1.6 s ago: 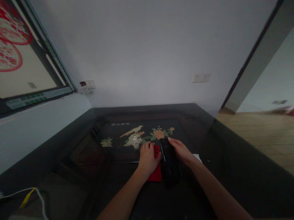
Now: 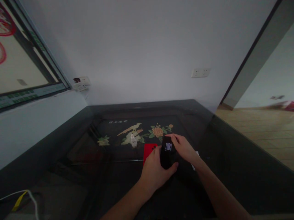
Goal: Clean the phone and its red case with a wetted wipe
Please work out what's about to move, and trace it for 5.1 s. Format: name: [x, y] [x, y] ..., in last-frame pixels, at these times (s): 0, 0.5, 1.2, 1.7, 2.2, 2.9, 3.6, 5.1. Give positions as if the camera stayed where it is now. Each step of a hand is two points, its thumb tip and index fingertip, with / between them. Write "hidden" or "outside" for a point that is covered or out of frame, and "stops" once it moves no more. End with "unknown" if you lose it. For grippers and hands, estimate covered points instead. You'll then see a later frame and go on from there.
black smartphone: [168, 155] [173, 160] [170, 162] stops
small clear bottle: [134, 142] [134, 142] [134, 142] [134, 142] [134, 142] [134, 142] [135, 141] [155, 148]
white spray cap with tube: [133, 136] [133, 136] [133, 136] [133, 136] [133, 136] [133, 136] hidden [163, 144]
left hand: [177, 165]/[166, 148] [178, 189]/[172, 145] [176, 186]/[169, 146] [176, 186]/[167, 145] [176, 186]/[167, 145] [176, 187]/[167, 146] [144, 137]/[140, 134] [159, 152]/[158, 148]
right hand: [170, 135]/[164, 135] [169, 138]/[165, 140] [166, 139]/[165, 142] [167, 141]/[166, 143] [167, 142]/[166, 144] [169, 143]/[166, 144] [168, 143]/[166, 143] [160, 144]/[162, 147]

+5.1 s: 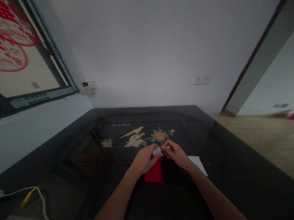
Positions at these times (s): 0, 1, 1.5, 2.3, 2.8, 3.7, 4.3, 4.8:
small clear bottle: [157, 152] [156, 151] [156, 152] [156, 151] [146, 143] [140, 144] stops
white spray cap with tube: [165, 148] [165, 147] [165, 148] [166, 147] [174, 137] [173, 139] [179, 135] [184, 133]
left hand: [161, 155]/[160, 151] [161, 153]/[159, 153] [161, 154]/[159, 154] [161, 153]/[158, 154] [148, 142]/[148, 141] [142, 144]/[139, 144] [149, 143]/[141, 140] [196, 177]/[198, 174]
right hand: [162, 147]/[164, 150] [163, 147]/[163, 149] [163, 147]/[163, 149] [165, 148]/[163, 146] [174, 136]/[172, 138] [173, 136]/[173, 140] [181, 133]/[180, 136] [186, 131]/[185, 134]

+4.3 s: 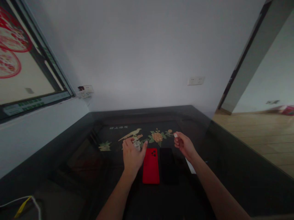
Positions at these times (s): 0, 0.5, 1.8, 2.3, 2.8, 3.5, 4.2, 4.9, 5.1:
white spray cap with tube: [176, 135] [181, 133] [170, 137] [169, 139] [169, 139] [173, 135] [174, 134] [169, 136] [169, 137]
white folded wipe: [191, 167] [192, 162] [159, 151] [159, 153] [160, 153] [161, 156] [187, 186] stops
left hand: [146, 145]/[138, 142] [193, 176]/[194, 173] [159, 151]/[156, 151] [160, 152]/[157, 151] [160, 151]/[157, 151] [161, 154]/[159, 153] [185, 189]/[186, 179] [139, 153]/[134, 140] [141, 152]/[137, 143]
right hand: [176, 133]/[176, 136] [181, 131]/[181, 134] [170, 136]/[167, 136] [169, 138]/[165, 137] [169, 137]/[166, 137] [173, 134]/[171, 132] [175, 132]/[173, 131] [171, 135]/[170, 135] [170, 136]/[169, 135]

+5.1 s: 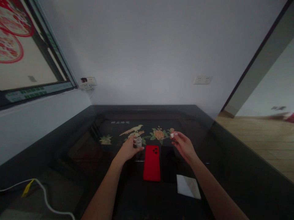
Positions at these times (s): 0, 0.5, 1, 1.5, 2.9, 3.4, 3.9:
small clear bottle: [138, 142] [151, 146] [154, 147] [155, 148] stops
white spray cap with tube: [173, 135] [173, 135] [172, 136] [165, 145] [164, 146] [166, 147] [165, 145]
left hand: [143, 148]/[139, 139] [155, 150]/[151, 147] [158, 151]/[155, 148] [159, 153]/[156, 149] [160, 153]/[157, 151] stops
right hand: [175, 134]/[173, 133] [175, 134]/[173, 134] [172, 136]/[171, 136] [164, 145]/[163, 144] [163, 145]/[164, 146] [166, 143]/[166, 153] [164, 146]/[163, 145]

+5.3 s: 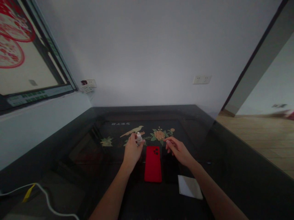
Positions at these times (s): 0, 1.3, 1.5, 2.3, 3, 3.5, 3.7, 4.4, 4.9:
red phone case: [153, 164] [154, 164] [153, 164] [156, 163] [158, 162] [156, 156] [156, 157] stops
white folded wipe: [190, 187] [190, 187] [190, 187] [173, 151] [158, 143] [157, 165] [161, 174] [156, 151] [163, 145]
left hand: [143, 140]/[140, 138] [152, 149]/[149, 154] [150, 152]/[147, 154] [151, 150]/[150, 154] [155, 146]/[155, 147] [152, 143]/[151, 144] stops
right hand: [168, 141]/[165, 143] [178, 163]/[181, 161] [190, 185]/[184, 173] [174, 149]/[176, 150] [165, 144]/[162, 143] [158, 167]/[156, 165] [161, 167]/[159, 166] [159, 155]/[156, 153] [166, 144]/[164, 144]

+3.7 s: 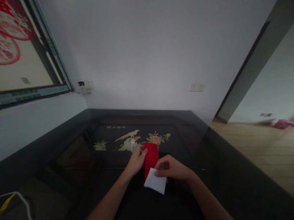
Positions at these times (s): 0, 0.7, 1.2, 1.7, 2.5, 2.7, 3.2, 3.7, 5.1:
red phone case: [152, 163] [153, 164] [153, 164] [154, 165] [144, 166] [146, 168] [149, 168] [148, 165] [147, 164]
white folded wipe: [156, 181] [151, 157] [159, 151] [152, 153] [163, 148] [165, 144] [151, 156] [157, 202] [156, 174]
left hand: [148, 148]/[147, 149] [149, 149]/[148, 150] [149, 148]/[147, 150] [150, 149]/[148, 150] [145, 143]/[154, 152] [148, 144]/[158, 153] [146, 145]/[157, 152] [143, 143]/[155, 149] [143, 142]/[153, 151]
right hand: [156, 174]/[154, 173] [154, 161]/[151, 159] [162, 150]/[160, 149] [157, 156]/[154, 153] [164, 145]/[164, 144] [167, 143]/[167, 142] [156, 159]/[153, 158] [155, 191]/[151, 188] [158, 167]/[157, 166]

